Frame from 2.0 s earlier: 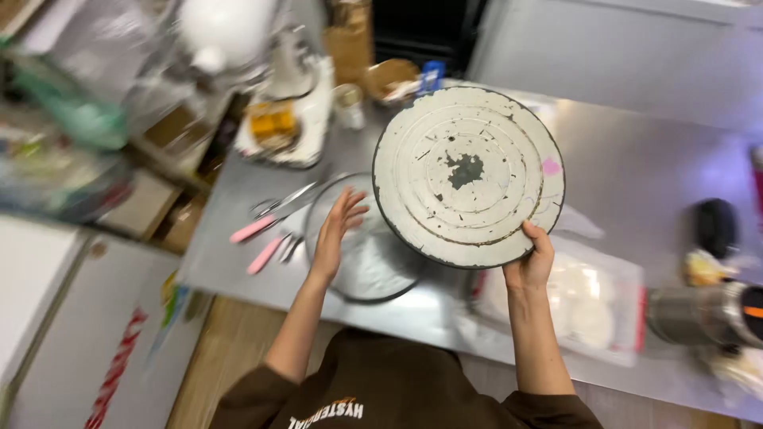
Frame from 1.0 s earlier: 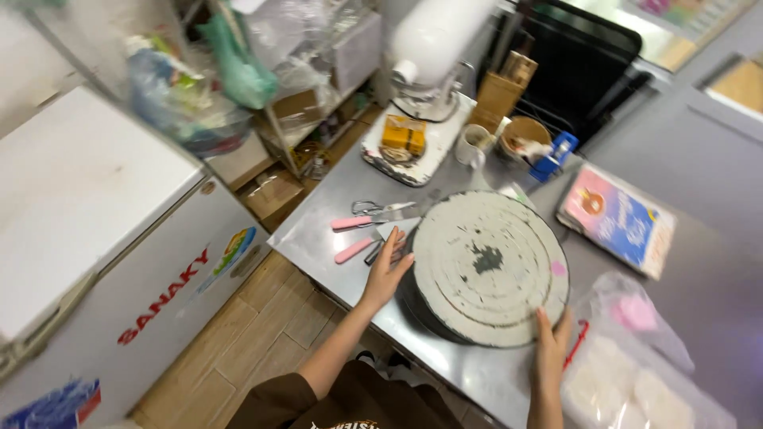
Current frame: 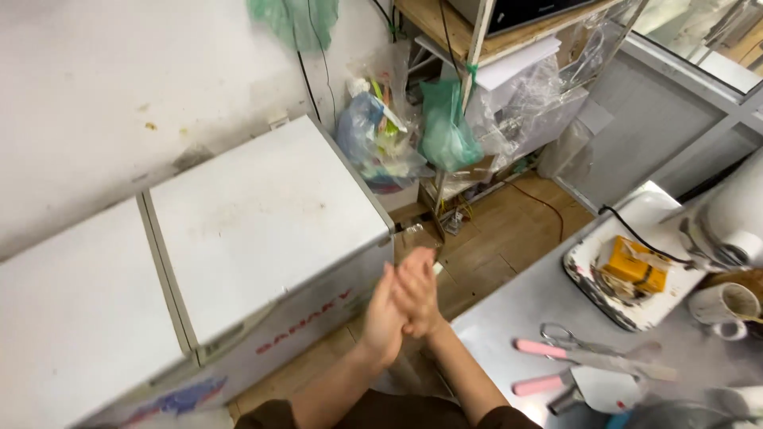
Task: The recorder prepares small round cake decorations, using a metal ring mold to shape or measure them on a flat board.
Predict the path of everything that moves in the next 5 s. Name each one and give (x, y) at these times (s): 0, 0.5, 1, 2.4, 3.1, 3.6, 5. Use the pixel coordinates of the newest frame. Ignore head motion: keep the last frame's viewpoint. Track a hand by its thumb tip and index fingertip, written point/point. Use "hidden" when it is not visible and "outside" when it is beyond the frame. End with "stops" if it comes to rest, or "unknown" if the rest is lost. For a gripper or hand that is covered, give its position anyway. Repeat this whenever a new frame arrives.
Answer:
left hand: (404, 319)/(414, 270) (398, 218)/(381, 189) (475, 132)/(471, 139) (628, 33)/(643, 17) (620, 47)/(635, 32) (622, 50)/(633, 31) (623, 74)/(638, 54)
right hand: (406, 329)/(393, 285) (524, 213)/(526, 175) (552, 138)/(548, 143) (536, 61)/(533, 68) (549, 39)/(559, 29) (538, 54)/(542, 50) (741, 126)/(729, 125)

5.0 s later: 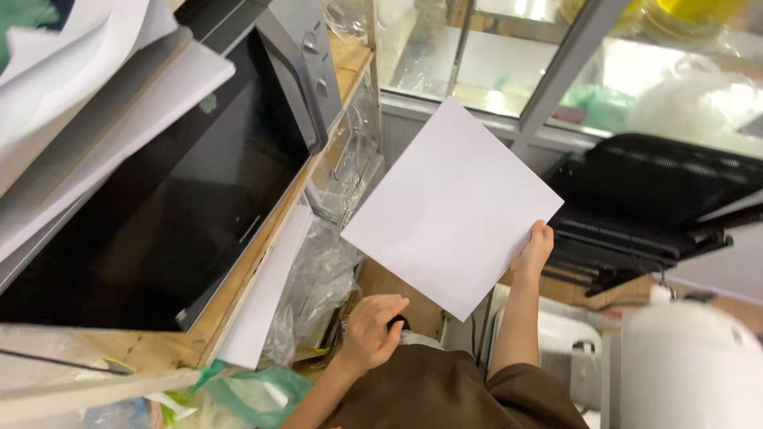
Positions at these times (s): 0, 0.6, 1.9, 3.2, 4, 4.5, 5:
white square cake board: (453, 209) (373, 415) outside outside outside outside outside
left hand: (400, 322)/(402, 305) (318, 428)/(268, 377) outside outside outside outside outside
right hand: (543, 222)/(532, 221) outside/(481, 415) outside outside outside outside outside

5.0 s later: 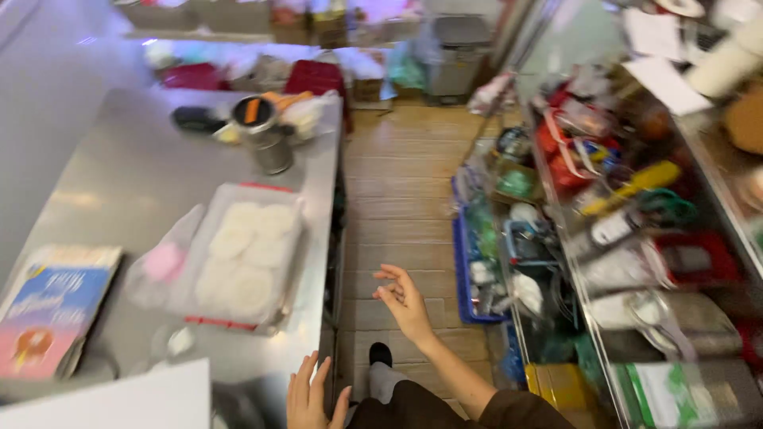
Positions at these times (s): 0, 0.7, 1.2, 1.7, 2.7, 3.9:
small gold cup: hidden hidden hidden outside outside (744, 219)
left hand: (345, 390)/(324, 360) (502, 292)/(506, 260) (695, 159)/(719, 122) outside outside (693, 244)/(743, 225)
right hand: (381, 290)/(382, 267) outside outside outside outside outside

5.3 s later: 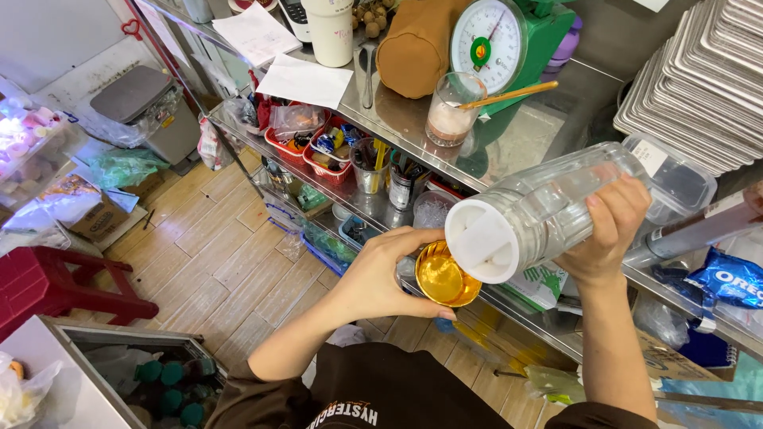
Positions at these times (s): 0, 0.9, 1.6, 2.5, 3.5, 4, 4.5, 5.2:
small gold cup: (446, 274) (421, 258) (325, 244) (250, 234) (231, 243) (243, 243) (255, 250) (241, 256)
clear water pitcher with white lid: (542, 214) (611, 118) (431, 109) stops
left hand: (449, 318)/(447, 236) (426, 302)/(425, 224) (340, 272)/(320, 222) (262, 261)/(252, 214) (242, 269)/(231, 222) (250, 269)/(242, 222) (261, 275)/(255, 226) (247, 280)/(236, 234)
right hand: (541, 208)/(587, 203) (543, 160)/(652, 121) (465, 216)/(461, 207) (385, 173)/(391, 165) (405, 177)/(404, 173) (423, 180)/(418, 173) (402, 184)/(405, 180) (369, 143)/(389, 138)

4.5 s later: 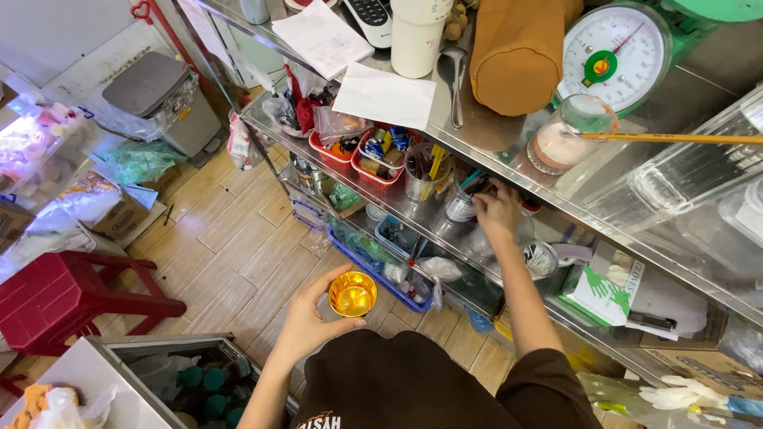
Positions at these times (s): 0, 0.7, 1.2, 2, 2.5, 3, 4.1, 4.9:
small gold cup: (352, 294) (333, 299) (302, 298) outside outside outside outside outside
thin white stick tool: hidden hidden (383, 221) (341, 414) outside outside outside outside
left hand: (362, 323)/(349, 267) (346, 328)/(326, 274) (327, 319)/(286, 271) outside outside outside outside outside
right hand: (475, 198)/(477, 194) (430, 149)/(449, 142) (389, 197)/(389, 189) outside outside outside outside outside

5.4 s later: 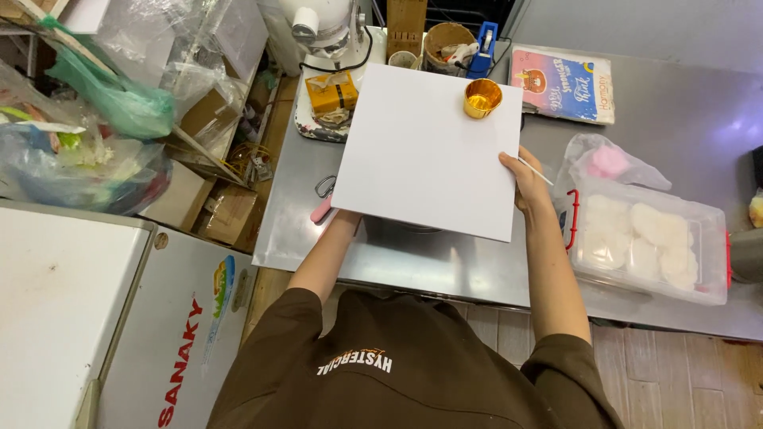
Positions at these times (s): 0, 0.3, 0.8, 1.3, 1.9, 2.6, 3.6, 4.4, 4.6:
thin white stick tool: (533, 170) (547, 187) (493, 244) (486, 244) stops
clear plastic box with red latches: (646, 242) (646, 242) (646, 242) (646, 242) (636, 254) (649, 254) (664, 219) stops
left hand: (334, 201)/(333, 197) (351, 189)/(348, 185) (390, 259)/(396, 262) (536, 262)/(528, 250) (560, 223)/(550, 239) (587, 238)/(569, 207) (478, 262)/(469, 251) (397, 279)/(388, 272) (403, 273)/(395, 265)
right hand: (502, 156)/(498, 145) (540, 160)/(536, 153) (508, 245)/(507, 221) (699, 266)/(729, 261) (728, 292)/(715, 296) (729, 295)/(713, 296) (535, 214)/(531, 207) (471, 126)/(479, 106) (470, 122)/(487, 97)

